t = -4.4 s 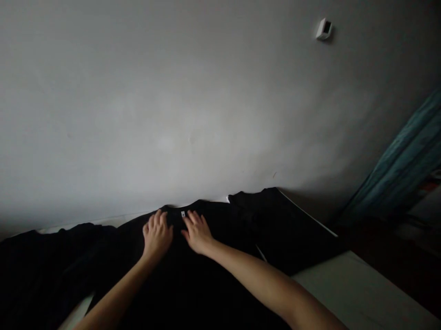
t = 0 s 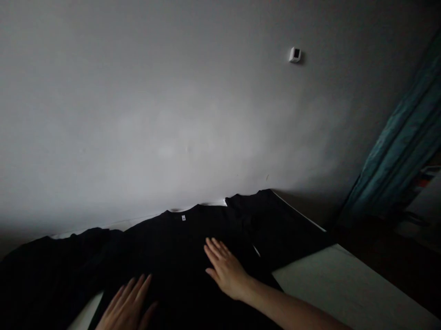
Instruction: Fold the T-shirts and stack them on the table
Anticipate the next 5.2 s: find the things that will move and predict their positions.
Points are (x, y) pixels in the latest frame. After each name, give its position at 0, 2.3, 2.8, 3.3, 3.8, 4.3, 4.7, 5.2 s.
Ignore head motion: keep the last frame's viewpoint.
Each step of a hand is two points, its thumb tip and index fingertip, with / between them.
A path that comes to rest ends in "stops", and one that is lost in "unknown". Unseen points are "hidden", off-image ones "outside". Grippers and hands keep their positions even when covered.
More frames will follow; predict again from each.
black T-shirt with white neck label: (187, 273) (183, 298) (199, 314) (205, 312) (200, 277) (199, 273) (200, 277) (201, 291)
right hand: (208, 273)/(206, 250) (103, 268)/(92, 273) (174, 220)/(162, 223) (190, 226)/(181, 228) (179, 236)/(186, 223) (190, 234)/(192, 220) (190, 241)/(189, 228) (182, 252)/(172, 240)

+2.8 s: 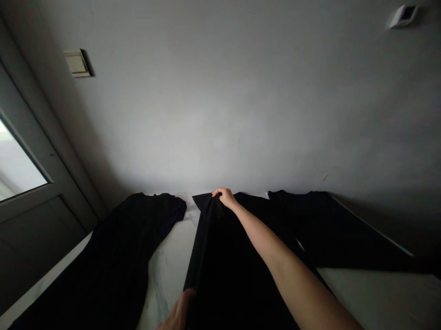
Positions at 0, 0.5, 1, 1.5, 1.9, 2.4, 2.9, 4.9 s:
black T-shirt with white neck label: (238, 268) (244, 267) (239, 245) (239, 242) (239, 245) (240, 254) (242, 267) (263, 283)
right hand: (221, 197)/(211, 196) (233, 205)/(225, 205) (222, 211)/(228, 203) (232, 211)/(234, 200) (232, 216)/(232, 206) (226, 222)/(219, 210) (229, 223)/(224, 216) (291, 272)/(286, 262)

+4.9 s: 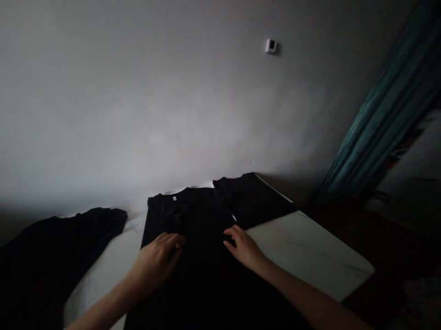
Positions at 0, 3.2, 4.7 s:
black T-shirt with white neck label: (200, 264) (182, 231) (181, 226)
left hand: (180, 247)/(186, 244) (188, 196)/(186, 194) (200, 187)/(196, 189)
right hand: (225, 244)/(222, 237) (206, 227)/(206, 216) (204, 228)/(206, 217)

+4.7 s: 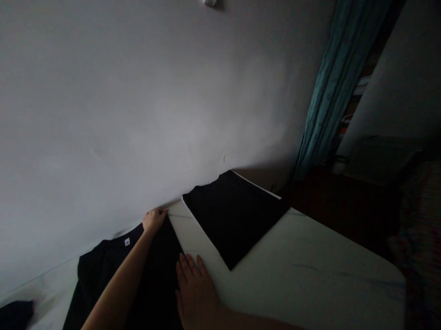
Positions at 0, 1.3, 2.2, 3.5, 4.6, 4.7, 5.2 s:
black T-shirt with white neck label: (143, 286) (142, 286) outside outside (152, 311) (152, 304) (157, 291)
left hand: (167, 210)/(164, 213) (160, 212)/(163, 207) (184, 261)/(188, 242) unknown
right hand: (173, 290)/(176, 262) (172, 290)/(176, 263) outside/(181, 302) unknown

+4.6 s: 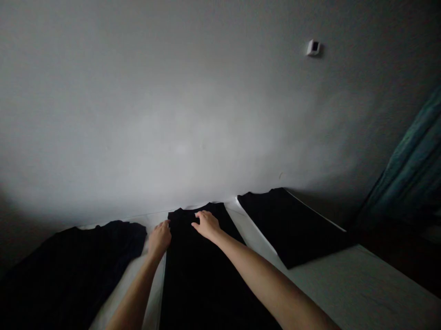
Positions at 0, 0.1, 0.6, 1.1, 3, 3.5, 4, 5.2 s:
black T-shirt with white neck label: (203, 272) (202, 268) (205, 260) (203, 267) stops
left hand: (168, 228)/(170, 222) (163, 222)/(168, 215) (176, 209)/(177, 211) (177, 214)/(181, 214) (207, 226)/(208, 230) (213, 229)/(212, 228) (205, 225)/(206, 220) (194, 228)/(197, 225)

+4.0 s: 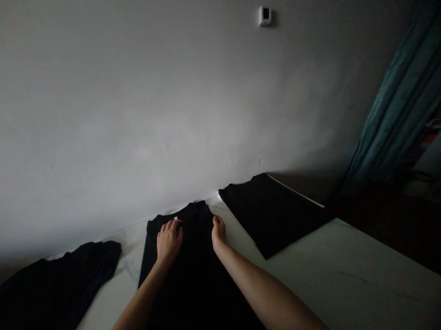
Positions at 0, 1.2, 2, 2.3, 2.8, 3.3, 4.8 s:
black T-shirt with white neck label: (189, 273) (190, 273) (192, 275) (191, 283) (194, 288) (194, 289) outside
left hand: (184, 229)/(186, 224) (173, 235)/(176, 231) (174, 233)/(180, 228) (177, 246)/(186, 239) (186, 246)/(188, 238) (187, 249)/(195, 239) (196, 301)/(205, 290)
right hand: (212, 216)/(209, 213) (201, 233)/(194, 226) (193, 223)/(192, 214) (196, 253)/(189, 242) (200, 233)/(192, 233) (199, 237)/(192, 239) (226, 304)/(214, 286)

